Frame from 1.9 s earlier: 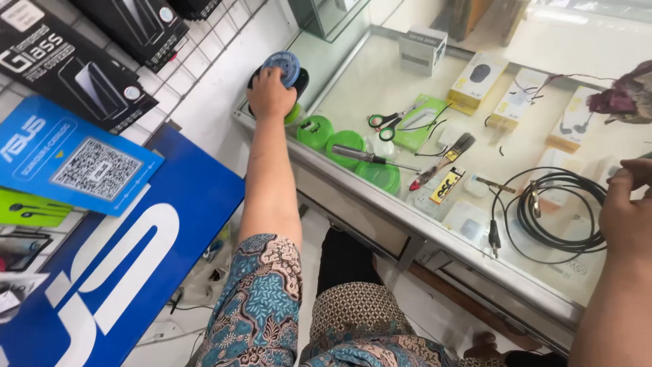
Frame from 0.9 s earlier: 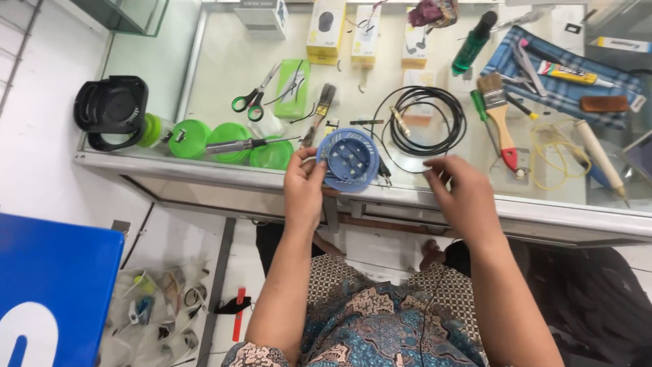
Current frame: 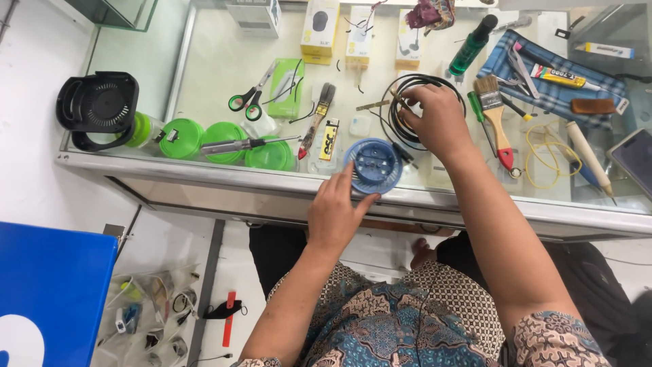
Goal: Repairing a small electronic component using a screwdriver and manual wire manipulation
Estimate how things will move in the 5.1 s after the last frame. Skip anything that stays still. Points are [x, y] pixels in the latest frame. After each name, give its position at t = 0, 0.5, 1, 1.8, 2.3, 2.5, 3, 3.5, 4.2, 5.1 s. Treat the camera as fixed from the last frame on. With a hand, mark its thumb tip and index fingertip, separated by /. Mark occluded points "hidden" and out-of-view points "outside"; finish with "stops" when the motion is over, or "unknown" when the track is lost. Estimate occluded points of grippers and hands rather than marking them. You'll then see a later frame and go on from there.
coiled black power cable with plug and metal contacts: [424, 110] [423, 103] [421, 98] [432, 100] [425, 101] [423, 100] [418, 97] stops
left hand: [380, 199]/[353, 164] [377, 184]/[358, 157] [357, 168]/[356, 151] [373, 166]/[376, 159] [365, 170]/[369, 165] [360, 176]/[365, 171] [362, 183]/[365, 181] stops
right hand: [402, 111]/[403, 95] [407, 133]/[401, 127] [408, 140]/[403, 134] [406, 148]/[402, 139] [394, 155]/[390, 150] [392, 156]/[387, 153] [391, 159]/[387, 158] stops

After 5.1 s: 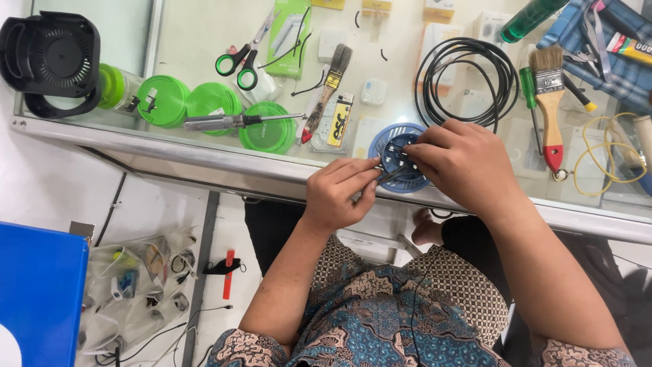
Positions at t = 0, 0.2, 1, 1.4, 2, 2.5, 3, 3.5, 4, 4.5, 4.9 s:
left hand: [375, 178]/[380, 174] [375, 178]/[380, 176] [375, 178]/[381, 173] [411, 142]/[414, 136] [403, 134]/[404, 143] [403, 133]/[404, 149] [373, 138]/[387, 138] [387, 138]/[410, 148] [391, 142]/[408, 153] [357, 155]/[380, 135] [374, 180]/[375, 166]
right hand: [414, 150]/[413, 154] [417, 149]/[411, 155] [440, 128]/[422, 128] [446, 156]/[440, 145] [433, 166]/[433, 152] [432, 166]/[428, 151] [434, 168]/[430, 151] [433, 168]/[431, 150] [434, 169]/[431, 151] [434, 170]/[433, 157] [433, 161]/[431, 160]

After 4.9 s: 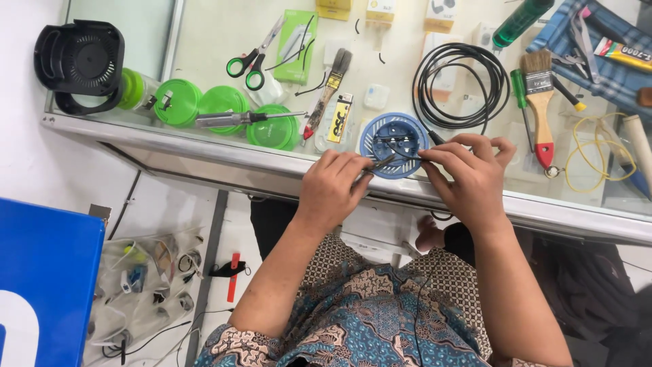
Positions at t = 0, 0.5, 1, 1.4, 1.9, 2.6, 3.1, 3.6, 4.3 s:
coiled black power cable with plug and metal contacts: [461, 89] [464, 89] [465, 91] [465, 91] [464, 91] [461, 87] [453, 81] stops
left hand: [370, 175]/[371, 161] [382, 186]/[376, 153] [371, 166]/[387, 145] [388, 153]/[388, 148] [382, 154]/[384, 155] [387, 142]/[384, 151] [377, 144]/[376, 156] [381, 151]/[381, 161] [384, 151]/[381, 160]
right hand: [425, 156]/[423, 154] [422, 152]/[422, 150] [424, 153]/[423, 152] [427, 150]/[426, 149] [429, 149]/[427, 139] [427, 151]/[425, 138] [401, 170]/[418, 129] [396, 180]/[427, 112] [396, 180]/[428, 111]

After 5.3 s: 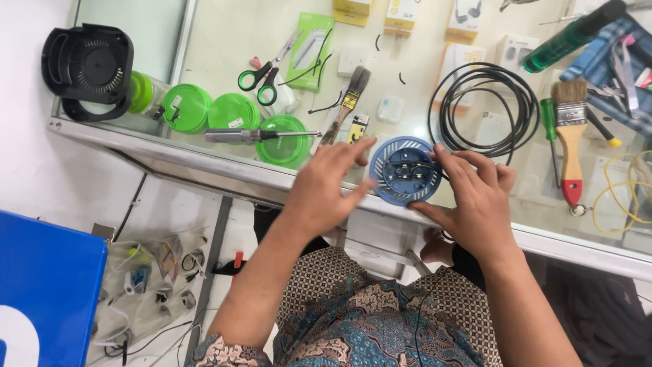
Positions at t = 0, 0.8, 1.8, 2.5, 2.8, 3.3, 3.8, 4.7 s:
left hand: [378, 182]/[377, 140] [407, 195]/[390, 150] stops
right hand: [409, 203]/[437, 148] [396, 198]/[400, 173] [402, 193]/[400, 177] [398, 166]/[410, 174] [400, 168]/[413, 176] [401, 172]/[409, 177] [404, 171]/[405, 178] [396, 194]/[407, 181]

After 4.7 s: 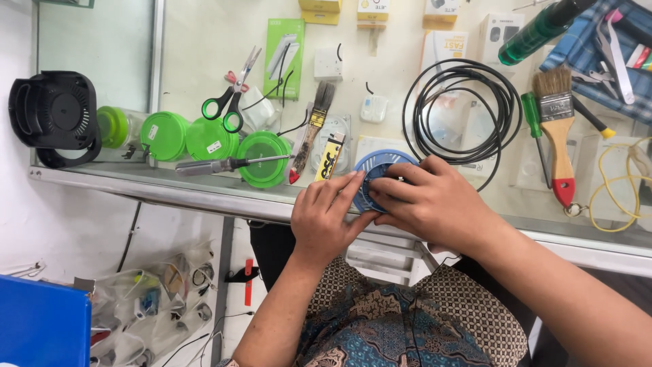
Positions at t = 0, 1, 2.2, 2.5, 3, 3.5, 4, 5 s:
round blue plastic socket housing: [387, 185] [392, 189] [403, 192] [400, 191] [391, 190] stops
left hand: [382, 211]/[363, 172] [379, 213]/[358, 170] [376, 210]/[365, 175] [376, 210]/[367, 179] [377, 206]/[371, 183] stops
right hand: [369, 217]/[380, 201] [383, 220]/[394, 157] [388, 214]/[411, 159] [389, 217]/[398, 169] [386, 188]/[396, 192] [389, 185]/[395, 188] [396, 189]/[400, 193] [406, 193]/[409, 195]

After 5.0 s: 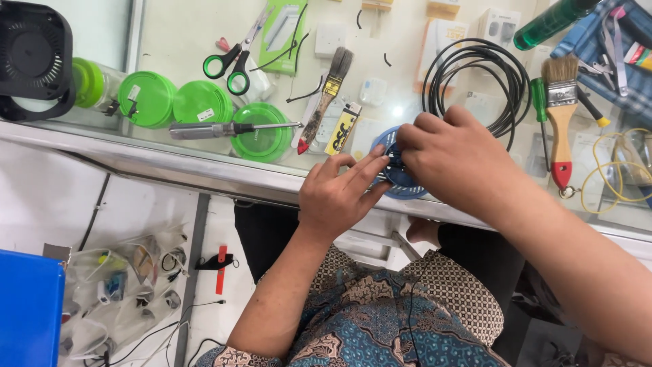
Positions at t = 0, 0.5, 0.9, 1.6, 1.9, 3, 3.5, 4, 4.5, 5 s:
left hand: [390, 178]/[387, 156] [389, 177]/[385, 154] [387, 177]/[384, 152] [394, 176]/[391, 153] [394, 176]/[398, 155] [385, 182]/[391, 176] [392, 182]/[392, 172] stops
right hand: [419, 167]/[422, 170] [408, 174]/[423, 168] [413, 171]/[423, 166] [414, 169]/[418, 163] [412, 170]/[409, 167] [459, 192]/[456, 185] [424, 201]/[427, 178] [419, 192]/[424, 177] [421, 193]/[424, 175] [439, 171]/[439, 169]

